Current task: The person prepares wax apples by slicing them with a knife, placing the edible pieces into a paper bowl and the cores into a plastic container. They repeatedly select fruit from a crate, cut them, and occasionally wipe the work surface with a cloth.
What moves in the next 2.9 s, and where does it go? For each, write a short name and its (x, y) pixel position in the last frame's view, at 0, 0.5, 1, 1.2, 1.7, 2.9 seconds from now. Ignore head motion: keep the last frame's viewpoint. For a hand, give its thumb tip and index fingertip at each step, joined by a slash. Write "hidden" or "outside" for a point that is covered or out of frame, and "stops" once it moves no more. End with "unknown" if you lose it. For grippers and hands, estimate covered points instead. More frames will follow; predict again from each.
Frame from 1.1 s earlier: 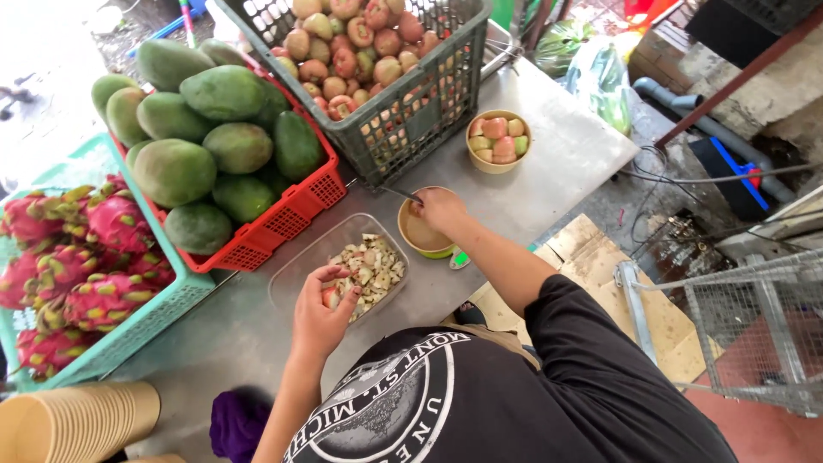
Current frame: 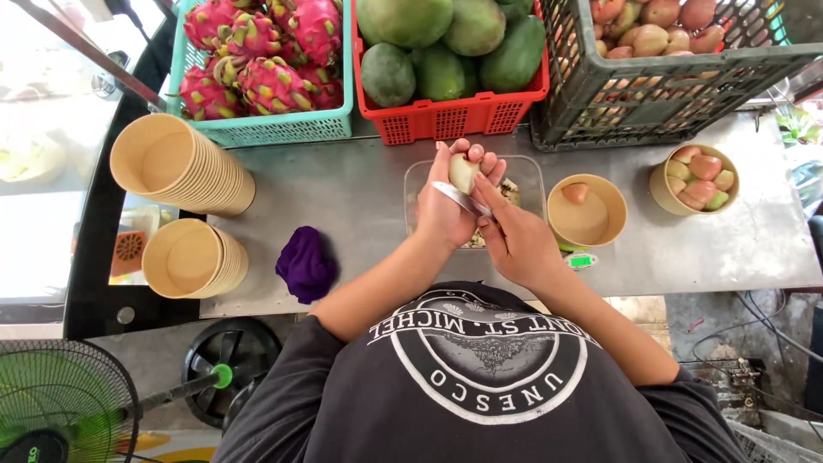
small paring knife: (459, 198) (470, 181) (481, 167) (485, 162) hidden (572, 182)
pink wax apple piece: (462, 172) (472, 195) (442, 186) (459, 195) (608, 165) hidden
left hand: (440, 143)/(461, 151) (452, 156)/(486, 163) (445, 182)/(442, 156) (464, 207)/(465, 157) (493, 231)/(483, 162) (472, 237)/(475, 195)
right hand: (483, 222)/(480, 177) (493, 208)/(485, 179) (508, 198)/(505, 160) (486, 184)/(481, 183) (614, 168)/(615, 162) (581, 207)/(592, 203)

